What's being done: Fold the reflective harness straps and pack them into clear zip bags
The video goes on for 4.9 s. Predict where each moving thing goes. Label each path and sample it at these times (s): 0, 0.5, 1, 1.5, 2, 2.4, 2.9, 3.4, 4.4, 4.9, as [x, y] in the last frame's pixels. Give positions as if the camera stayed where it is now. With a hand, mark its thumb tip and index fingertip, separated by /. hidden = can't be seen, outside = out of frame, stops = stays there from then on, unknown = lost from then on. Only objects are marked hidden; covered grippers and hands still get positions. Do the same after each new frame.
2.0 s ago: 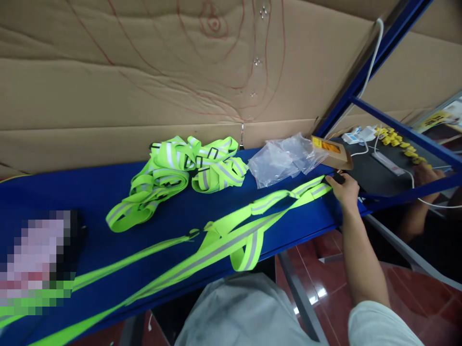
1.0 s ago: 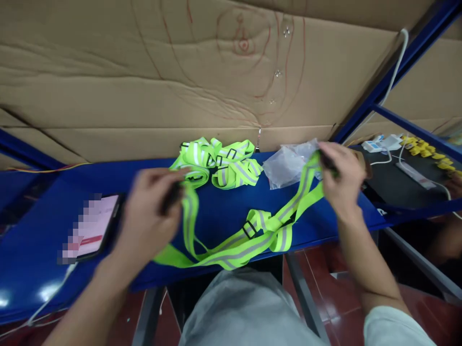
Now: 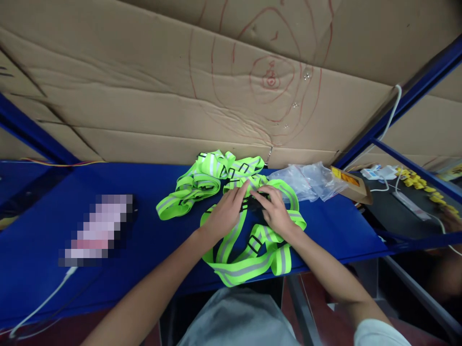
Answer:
neon green reflective harness: [253, 240] [253, 243] [282, 232] [246, 211] [245, 199] [249, 191] [246, 198] [242, 200] [244, 214] [254, 199]
left hand: [233, 206]/[249, 181] [242, 209]/[257, 186] [266, 173]/[271, 151] [248, 149]/[244, 135] [252, 144]/[251, 145] [250, 144]/[248, 141] [255, 158]/[253, 150] [256, 165]/[255, 153] [262, 185]/[262, 176] [272, 188]/[277, 188]
right hand: [269, 205]/[250, 190] [259, 205]/[244, 194] [266, 170]/[262, 141] [267, 150]/[252, 149] [255, 147]/[247, 150] [256, 138]/[244, 142] [255, 141]/[241, 144] [256, 159]/[256, 123] [243, 165]/[237, 158] [260, 144]/[257, 150]

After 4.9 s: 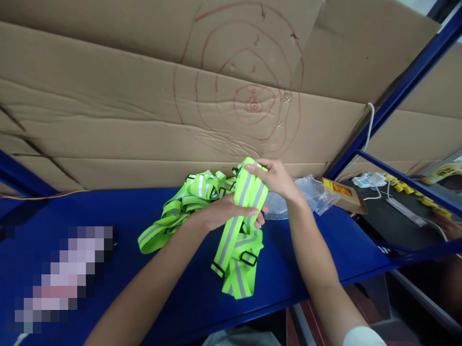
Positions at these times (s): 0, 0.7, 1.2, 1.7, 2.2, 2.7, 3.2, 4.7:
neon green reflective harness: [242, 223] [232, 230] [235, 216] [226, 215] [234, 208] [228, 204] [226, 207] [241, 185]
left hand: [260, 211]/[266, 208] [251, 207]/[257, 209] [255, 215]/[261, 214] [250, 205]/[253, 210] [249, 208]/[252, 204] [238, 221]/[246, 214] [240, 210]/[242, 205] [239, 193]/[236, 161]
right hand: [244, 166]/[244, 171] [224, 194]/[221, 179] [239, 170]/[241, 178] [229, 182]/[231, 179] [232, 175]/[233, 177] [231, 174]/[232, 172] [225, 186]/[224, 171] [236, 178]/[234, 152]

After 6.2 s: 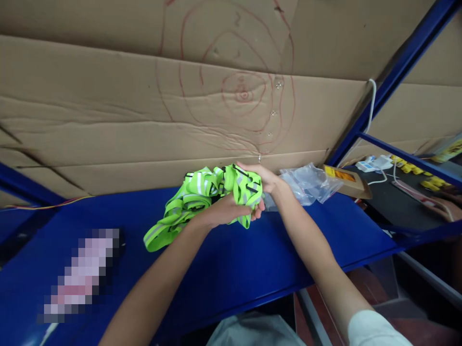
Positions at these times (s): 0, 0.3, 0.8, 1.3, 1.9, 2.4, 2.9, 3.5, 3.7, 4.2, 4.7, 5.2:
neon green reflective harness: [243, 189] [244, 189] [234, 181] [236, 175] [226, 171] [236, 166] [222, 170] [221, 213] [222, 218] [228, 225] [235, 231] [230, 228]
clear zip bag: hidden hidden hidden hidden hidden hidden hidden hidden [287, 177] [228, 190] [238, 188] [233, 192]
left hand: [260, 215]/[265, 213] [253, 218]/[259, 215] [252, 209]/[249, 210] [249, 194]/[243, 201] [236, 185]/[233, 159] [231, 175]/[225, 153] [210, 159]/[227, 153] [212, 201]/[218, 201] [214, 205]/[222, 201] [229, 221]/[233, 211] [238, 229]/[236, 214] [231, 219]/[232, 209]
right hand: [235, 166]/[232, 181] [236, 167]/[233, 175] [232, 183]/[225, 160] [224, 182]/[230, 160] [232, 153]/[221, 159] [235, 152]/[236, 153] [231, 159]/[230, 159] unknown

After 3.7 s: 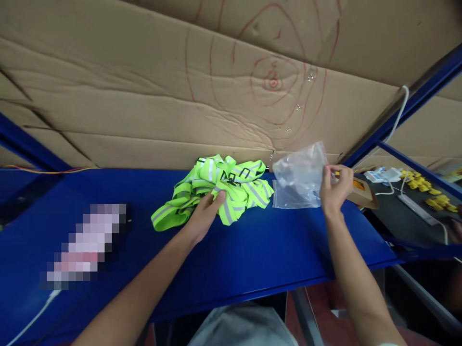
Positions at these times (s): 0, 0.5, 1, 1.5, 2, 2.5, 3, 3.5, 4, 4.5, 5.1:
neon green reflective harness: [231, 205] [237, 213] [244, 219] [238, 216] [236, 204] [234, 202] [228, 195] [225, 198] [225, 201] [225, 203] [228, 211]
clear zip bag: [300, 173] [240, 178] [250, 177] [246, 181] [242, 171] [233, 176] [207, 174] [214, 190] [218, 195] [224, 202] [229, 211]
left hand: [226, 191]/[231, 188] [239, 208]/[241, 200] [248, 218]/[244, 203] [242, 207]/[241, 197] [231, 195]/[232, 192] [229, 195]/[228, 189] [235, 206]/[229, 184] [244, 210]/[240, 197] [248, 216]/[248, 209] [253, 217]/[254, 211] [248, 222]/[227, 187]
right hand: [318, 170]/[317, 170] [254, 201]/[254, 198] [259, 204]/[256, 195] [256, 206]/[253, 200] [253, 215]/[244, 210] [235, 218]/[240, 198] [242, 219]/[246, 194] [243, 218]/[249, 205] [243, 218]/[247, 212] [245, 218]/[242, 194] [256, 228]/[244, 216]

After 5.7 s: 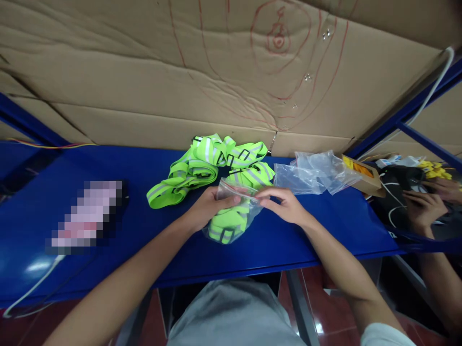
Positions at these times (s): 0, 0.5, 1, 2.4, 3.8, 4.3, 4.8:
neon green reflective harness: [229, 220] [228, 221] [229, 223] [233, 232] [236, 236] [238, 236] [240, 215]
clear zip bag: [230, 212] [229, 214] [230, 216] [234, 225] [237, 230] [239, 231] [243, 208]
left hand: [242, 198]/[244, 193] [232, 183]/[240, 185] [228, 179]/[238, 183] [233, 184]/[242, 188] [247, 198]/[246, 201] [239, 194]/[246, 200] [247, 211]/[246, 195]
right hand: [261, 202]/[256, 201] [256, 192]/[260, 197] [258, 192]/[261, 198] [256, 196]/[260, 203] [251, 205]/[252, 203] [252, 202]/[252, 203] [272, 187]/[266, 188]

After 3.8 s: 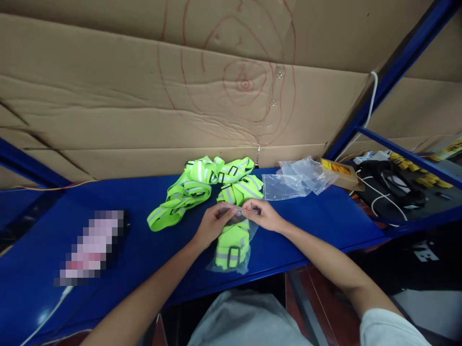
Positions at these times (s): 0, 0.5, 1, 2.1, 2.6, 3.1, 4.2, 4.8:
neon green reflective harness: [232, 245] [234, 245] [233, 225] [152, 181] stops
clear zip bag: [232, 239] [234, 240] [235, 218] [150, 177] [152, 182] stops
neon green reflective harness: [242, 189] [242, 189] [242, 189] [242, 189] [245, 193] [236, 207] [224, 203] [231, 202]
left hand: [237, 208]/[237, 211] [230, 205]/[238, 210] [239, 219]/[237, 206] [152, 164]/[122, 156] [241, 200]/[239, 185] [234, 214]/[228, 197] [203, 195]/[203, 186] [225, 204]/[218, 186]
right hand: [241, 214]/[243, 213] [242, 211]/[243, 212] [257, 195]/[254, 197] [255, 197]/[254, 201] [262, 192]/[257, 192] [242, 217]/[238, 204] [244, 198]/[238, 181] [249, 185]/[249, 179]

